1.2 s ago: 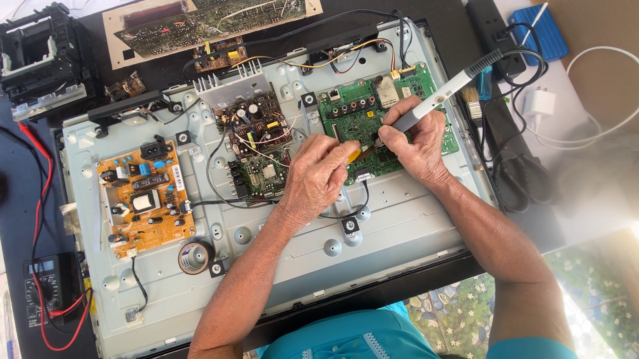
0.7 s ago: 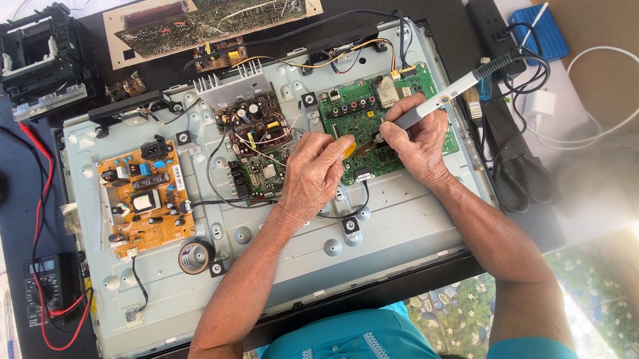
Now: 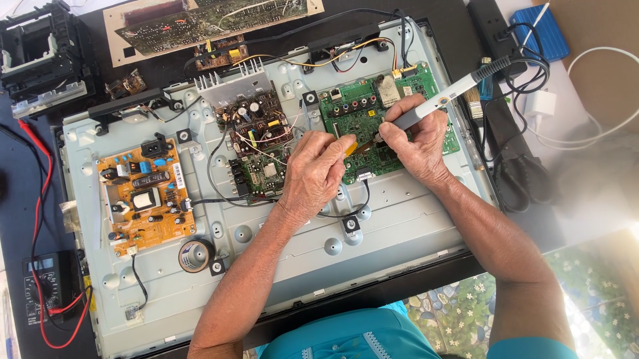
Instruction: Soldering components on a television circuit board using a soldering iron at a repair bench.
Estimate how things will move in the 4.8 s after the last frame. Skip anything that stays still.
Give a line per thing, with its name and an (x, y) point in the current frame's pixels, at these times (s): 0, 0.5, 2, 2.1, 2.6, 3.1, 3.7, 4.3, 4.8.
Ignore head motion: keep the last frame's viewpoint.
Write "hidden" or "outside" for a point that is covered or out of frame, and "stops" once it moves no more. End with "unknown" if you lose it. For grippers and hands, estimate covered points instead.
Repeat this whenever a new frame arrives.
white and gray soldering iron: (436, 102) (435, 115) (434, 111) stops

